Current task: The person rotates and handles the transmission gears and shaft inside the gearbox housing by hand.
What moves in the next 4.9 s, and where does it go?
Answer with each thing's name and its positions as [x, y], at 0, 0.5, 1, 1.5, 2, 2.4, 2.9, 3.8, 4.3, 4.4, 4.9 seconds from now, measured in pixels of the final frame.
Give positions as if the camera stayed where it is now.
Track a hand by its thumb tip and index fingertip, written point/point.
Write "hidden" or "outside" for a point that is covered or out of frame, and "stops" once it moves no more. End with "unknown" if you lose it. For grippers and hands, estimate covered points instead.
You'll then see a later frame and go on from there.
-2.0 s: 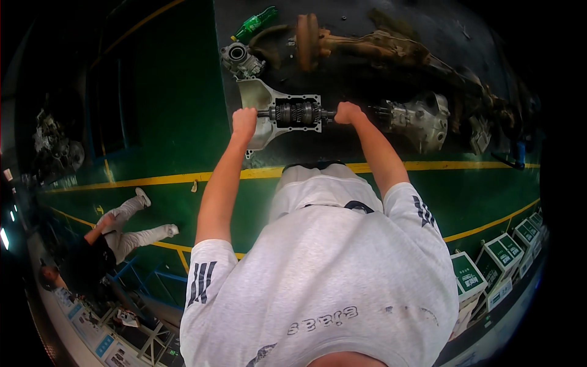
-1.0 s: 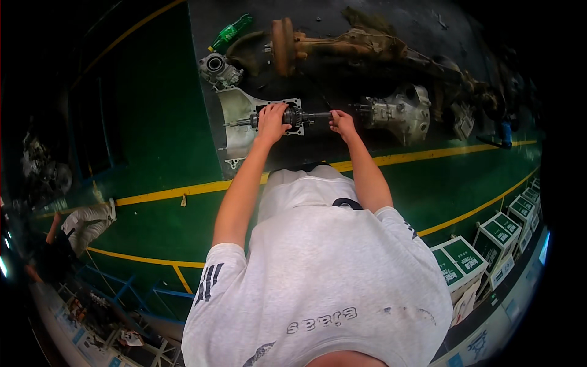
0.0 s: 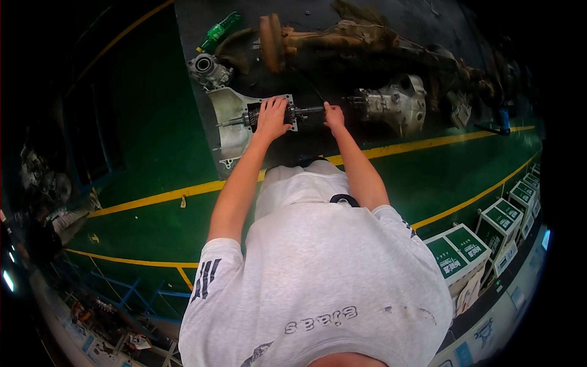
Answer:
left hand: [286, 121]/[287, 99] [284, 120]/[282, 100] [285, 119]/[281, 99] [284, 120]/[281, 97] [280, 122]/[279, 94] [265, 125]/[260, 100] [264, 123]/[260, 102] [229, 119]/[228, 116] stops
right hand: [323, 99]/[325, 104] [288, 119]/[286, 99] [287, 118]/[286, 99] [286, 118]/[286, 98] [286, 120]/[286, 98] [283, 122]/[282, 99] [285, 121]/[283, 99] [315, 115]/[315, 102] [290, 122]/[286, 101] [288, 118]/[284, 100] [285, 120]/[281, 99]

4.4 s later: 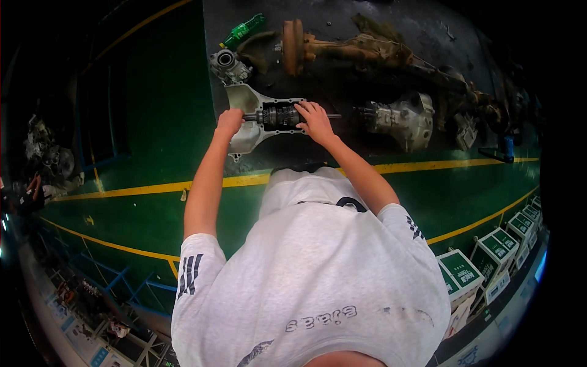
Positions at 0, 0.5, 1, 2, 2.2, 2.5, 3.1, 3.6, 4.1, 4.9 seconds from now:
steel transmission shaft with gears: [282, 115] [283, 114] [283, 117] [286, 114] [286, 115] [293, 115] [306, 112] [302, 103] [300, 106] [295, 110]
left hand: [243, 118]/[242, 113] [243, 119]/[240, 116] [244, 119]/[241, 117] [439, 359]/[462, 322] outside/[480, 344] [328, 127]/[321, 119] [254, 112]/[253, 113] [252, 110]/[252, 112] [258, 118]/[253, 110] [252, 142]/[253, 139]
right hand: [300, 122]/[298, 103] [297, 123]/[296, 102] [325, 120]/[324, 112] [330, 126]/[334, 105] [329, 123]/[333, 103] [328, 120]/[333, 106] [349, 109]/[346, 112] [345, 100]/[343, 107] [342, 100]/[339, 109] [316, 117]/[311, 120]

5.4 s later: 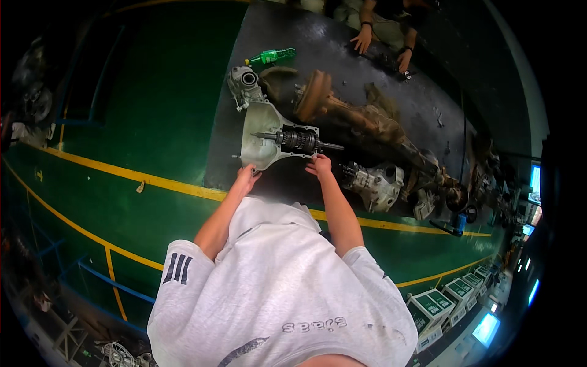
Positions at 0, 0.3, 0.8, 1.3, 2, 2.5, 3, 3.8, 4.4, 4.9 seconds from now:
left hand: [255, 163]/[253, 161] [253, 152]/[250, 150] [253, 156]/[252, 155] [250, 154]/[246, 153] [307, 151]/[313, 130] [305, 148]/[308, 128] [239, 153]/[231, 149] [253, 140]/[246, 125] [280, 135]/[284, 122] [278, 136]/[277, 124]
right hand: [312, 154]/[314, 152] [311, 155]/[313, 153] [312, 155]/[313, 152] [312, 156]/[315, 153] [307, 154]/[312, 133] [314, 158]/[325, 145] [305, 155]/[310, 151] [305, 155]/[312, 152] [293, 167]/[311, 150] [295, 167]/[312, 150]

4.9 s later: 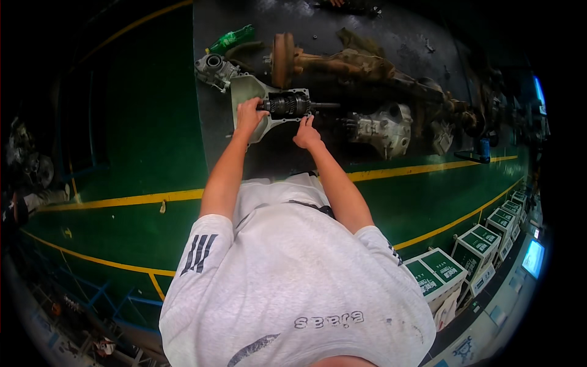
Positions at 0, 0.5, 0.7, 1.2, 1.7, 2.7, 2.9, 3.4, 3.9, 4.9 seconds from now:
left hand: [266, 111]/[261, 100] [281, 113]/[275, 94] [279, 113]/[272, 95] [278, 116]/[276, 94] [279, 116]/[275, 94] [280, 117]/[273, 96] [279, 115]/[273, 96] [280, 116]/[274, 95] [282, 116]/[275, 95] [278, 111]/[268, 94]
right hand: [295, 136]/[306, 113] [296, 139]/[307, 115] [296, 139]/[307, 115] [303, 127]/[311, 110] [296, 114]/[296, 92] [299, 118]/[298, 93] [299, 116]/[296, 92] [299, 116]/[297, 92] [299, 116]/[297, 91] [326, 113]/[325, 107]

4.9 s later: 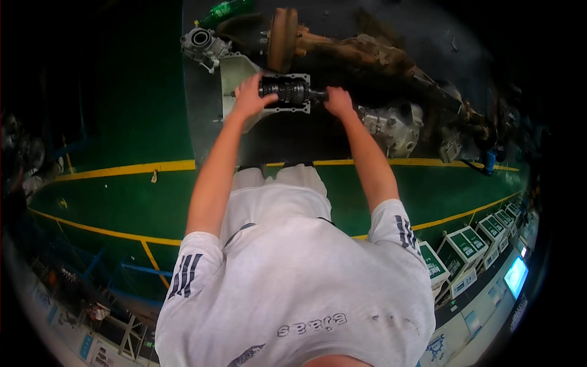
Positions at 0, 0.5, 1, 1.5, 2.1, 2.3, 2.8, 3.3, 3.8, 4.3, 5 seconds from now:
left hand: [274, 96]/[264, 76] [245, 81]/[238, 95] [243, 81]/[237, 94] [246, 85]/[240, 88] [276, 105]/[276, 80] [277, 104]/[276, 80] [275, 104]/[280, 79] [244, 98]/[240, 82] [234, 94]/[234, 94] [264, 100]/[261, 83] [273, 101]/[274, 79]

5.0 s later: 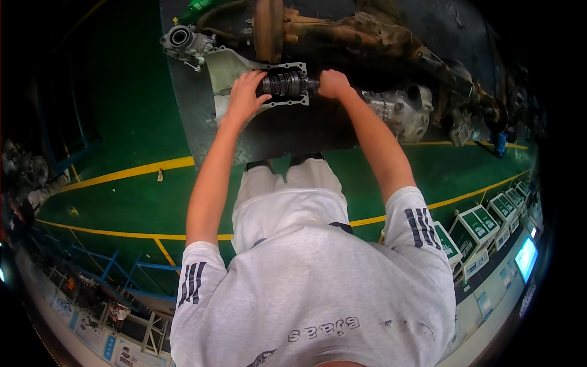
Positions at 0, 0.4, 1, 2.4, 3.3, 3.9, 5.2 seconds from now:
left hand: [268, 93]/[267, 70] [266, 91]/[264, 71] [293, 95]/[291, 68] [225, 78]/[222, 91] [222, 74]/[220, 87] stops
right hand: [324, 86]/[325, 83] [323, 86]/[323, 79] [322, 86]/[321, 79] [324, 83]/[325, 80] [326, 85]/[326, 80] [325, 86]/[325, 80] [336, 77]/[335, 79]

